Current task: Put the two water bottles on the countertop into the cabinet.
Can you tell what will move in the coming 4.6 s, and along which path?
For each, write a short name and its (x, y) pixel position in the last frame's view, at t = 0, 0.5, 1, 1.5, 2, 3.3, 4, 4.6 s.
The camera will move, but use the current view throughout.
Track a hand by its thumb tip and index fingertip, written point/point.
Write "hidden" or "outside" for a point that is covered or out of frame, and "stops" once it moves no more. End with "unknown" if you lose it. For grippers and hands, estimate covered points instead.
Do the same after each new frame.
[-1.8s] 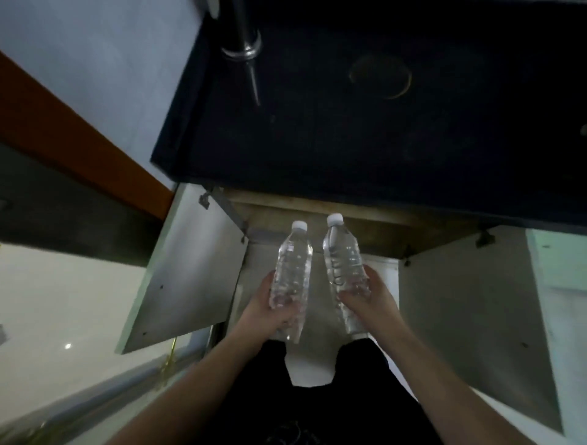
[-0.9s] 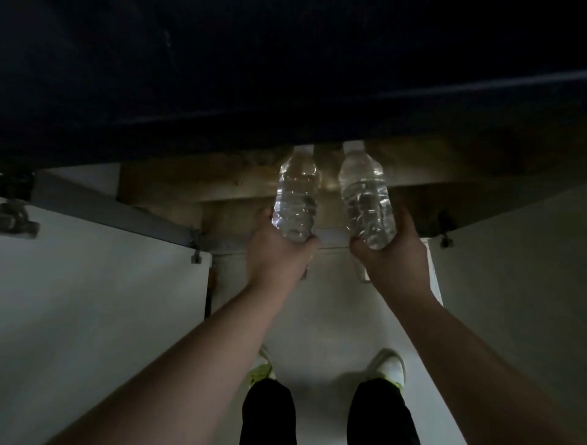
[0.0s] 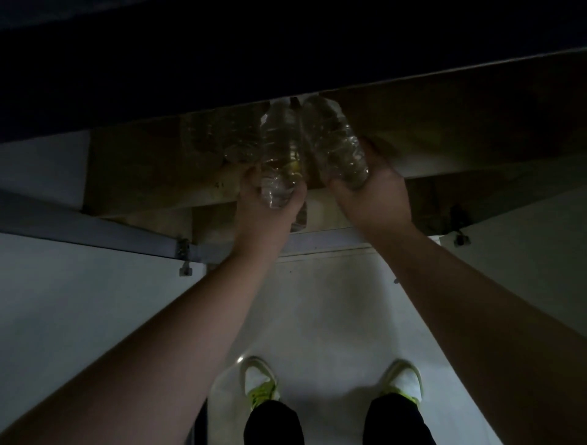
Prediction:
clear water bottle with white cap: (283, 161) (283, 157) (275, 116) (277, 107) (278, 145) hidden hidden hidden
clear water bottle with white cap: (335, 147) (329, 155) (316, 118) (314, 104) (323, 140) hidden hidden hidden
left hand: (307, 183)/(268, 165) (293, 216)/(276, 181) (279, 169)/(275, 139) (271, 147)/(270, 114) (272, 214)/(275, 177) unknown
right hand: (324, 171)/(347, 146) (352, 213)/(357, 181) (340, 164)/(346, 139) (331, 144)/(339, 122) (359, 212)/(360, 189) unknown

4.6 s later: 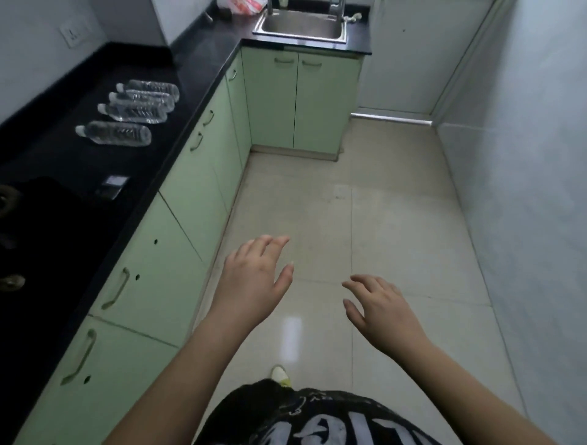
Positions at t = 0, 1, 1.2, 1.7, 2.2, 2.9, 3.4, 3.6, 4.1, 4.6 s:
clear water bottle with white cap: (143, 101) (143, 101) (143, 101) (143, 101) (143, 101) (142, 99) (142, 104) (144, 103) (179, 84) (265, 94)
clear water bottle with white cap: (150, 91) (150, 91) (150, 91) (150, 91) (150, 91) (155, 85) (160, 86) (164, 86) (185, 72) (241, 97)
left hand: (289, 264)/(284, 238) (247, 107)/(242, 101) (225, 95)/(217, 89) (170, 93)/(161, 89) (162, 94)/(146, 91) (155, 95)/(125, 91) (159, 102)/(127, 95) (159, 99)/(128, 96) (192, 75)/(164, 81) (268, 80)/(258, 89)
right hand: (347, 300)/(346, 283) (311, 103)/(310, 98) (285, 86)/(284, 82) (208, 73)/(205, 72) (169, 84)/(159, 79) (175, 86)/(155, 75) (168, 86)/(158, 75) (170, 83)/(161, 77) (193, 71)/(183, 67) (254, 90)/(240, 93)

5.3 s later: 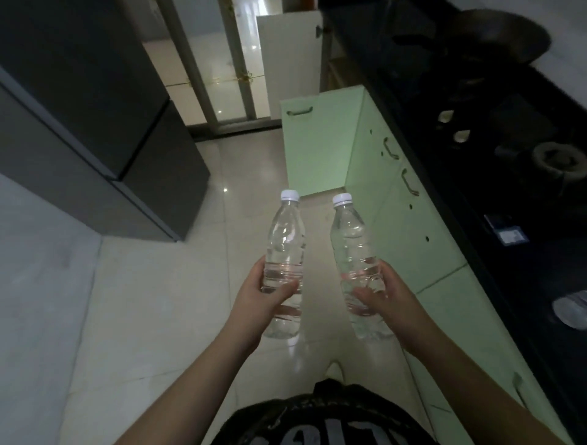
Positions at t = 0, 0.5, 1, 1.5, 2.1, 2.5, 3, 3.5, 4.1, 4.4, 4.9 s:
clear water bottle with white cap: (284, 264) (182, 207) (157, 149) (187, 90) (202, 42) (244, 30) (279, 34) (301, 55) (329, 78) (341, 74) (355, 65)
clear water bottle with white cap: (358, 266) (235, 182) (205, 124) (222, 73) (226, 37) (262, 32) (294, 34) (310, 57) (337, 94) (357, 95) (366, 98)
left hand: (294, 284)/(287, 261) (186, 209)/(182, 200) (152, 139)/(155, 140) (187, 82)/(184, 77) (196, 28)/(201, 33) (235, 15)/(244, 22) (273, 20)/(280, 28) (295, 41)/(301, 51) (320, 68)/(329, 74) (332, 72)/(340, 69) (346, 70)/(352, 63)
right hand: (353, 289)/(356, 264) (225, 200)/(233, 174) (192, 135)/(199, 119) (211, 73)/(218, 67) (214, 32)/(224, 32) (250, 22)/(262, 27) (283, 24)/(299, 29) (302, 45)/(312, 56) (326, 88)/(340, 91) (346, 92)/(356, 94) (356, 97)/(360, 99)

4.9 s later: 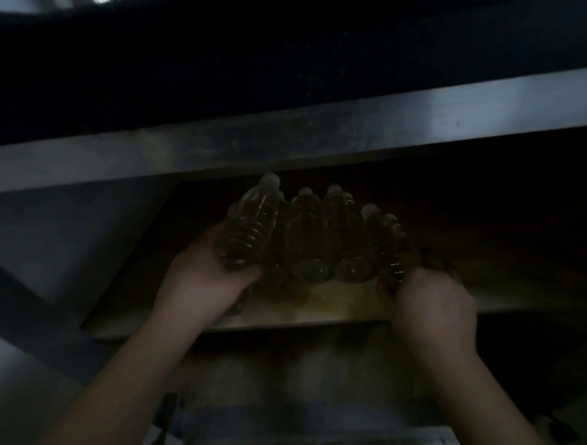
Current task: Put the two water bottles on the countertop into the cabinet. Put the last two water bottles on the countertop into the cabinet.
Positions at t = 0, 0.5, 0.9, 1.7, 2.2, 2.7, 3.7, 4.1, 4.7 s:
clear water bottle with white cap: (249, 231) (244, 216) (237, 225) (242, 229) (238, 220) hidden hidden hidden hidden
clear water bottle with white cap: (390, 250) (388, 246) (401, 260) (393, 241) (383, 228) hidden hidden hidden hidden
left hand: (271, 262)/(259, 228) (274, 240)/(247, 197) (258, 291)/(250, 245) (255, 292)/(232, 251) (261, 304)/(239, 242) outside/(260, 405) unknown
right hand: (381, 278)/(397, 269) (385, 275)/(399, 258) (394, 312)/(420, 280) (367, 312)/(392, 259) (357, 308)/(382, 258) outside unknown

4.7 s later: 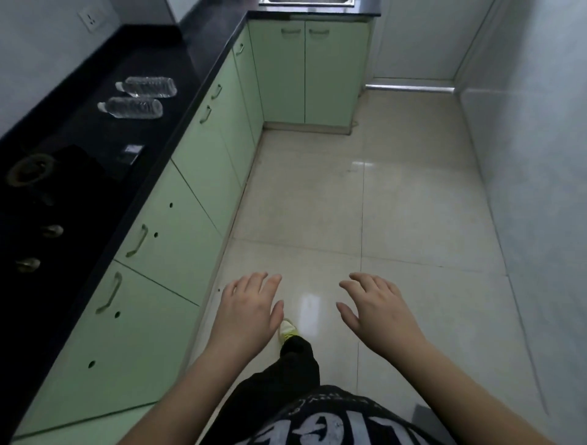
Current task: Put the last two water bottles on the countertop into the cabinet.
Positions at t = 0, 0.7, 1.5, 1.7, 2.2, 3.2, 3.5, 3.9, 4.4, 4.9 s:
clear water bottle with white cap: (132, 108) (132, 108) (132, 108) (132, 108) (132, 108) (124, 107) (125, 105) (143, 86) (156, 73) (219, 73)
clear water bottle with white cap: (148, 87) (148, 87) (148, 87) (148, 87) (148, 87) (136, 86) (140, 87) (162, 63) (157, 37) (200, 49)
left hand: (276, 309)/(273, 284) (256, 126)/(254, 116) (188, 94)/(182, 92) (173, 99)/(166, 94) (148, 99)/(135, 96) (145, 105)/(112, 99) (141, 105)/(109, 97) (143, 72)/(141, 90) (156, 52)/(161, 84) (226, 55)/(211, 77)
right hand: (341, 305)/(345, 287) (312, 139)/(315, 133) (228, 85)/(227, 86) (196, 86)/(194, 86) (167, 85)/(156, 77) (152, 93)/(131, 80) (147, 91)/(129, 80) (161, 58)/(163, 70) (160, 24)/(159, 56) (211, 42)/(195, 57)

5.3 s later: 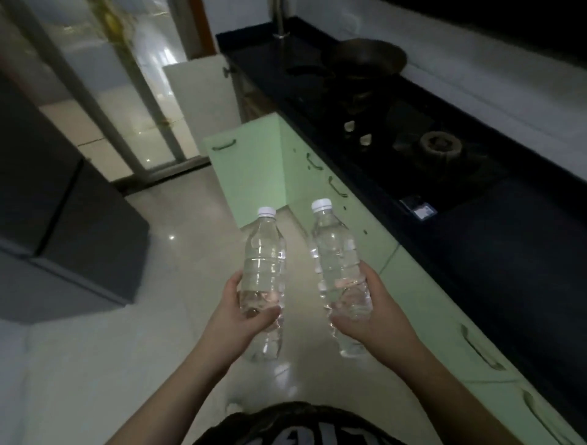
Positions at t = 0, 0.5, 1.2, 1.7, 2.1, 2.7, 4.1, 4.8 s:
clear water bottle with white cap: (263, 283) (48, 304) (64, 209) (45, 149) (66, 118) (140, 78) (219, 97) (253, 108)
clear water bottle with white cap: (339, 277) (90, 260) (102, 179) (82, 125) (95, 96) (165, 80) (224, 95) (256, 111)
left hand: (281, 312)/(256, 272) (32, 325)/(26, 296) (59, 208)/(49, 198) (39, 142)/(35, 135) (61, 112)/(56, 103) (133, 68)/(136, 64) (208, 90)/(218, 89) (241, 105)/(251, 104)
right hand: (330, 317)/(344, 261) (83, 305)/(97, 252) (95, 194)/(104, 173) (77, 137)/(81, 118) (84, 104)/(98, 92) (156, 80)/(166, 77) (214, 88)/(226, 95) (248, 110)/(260, 111)

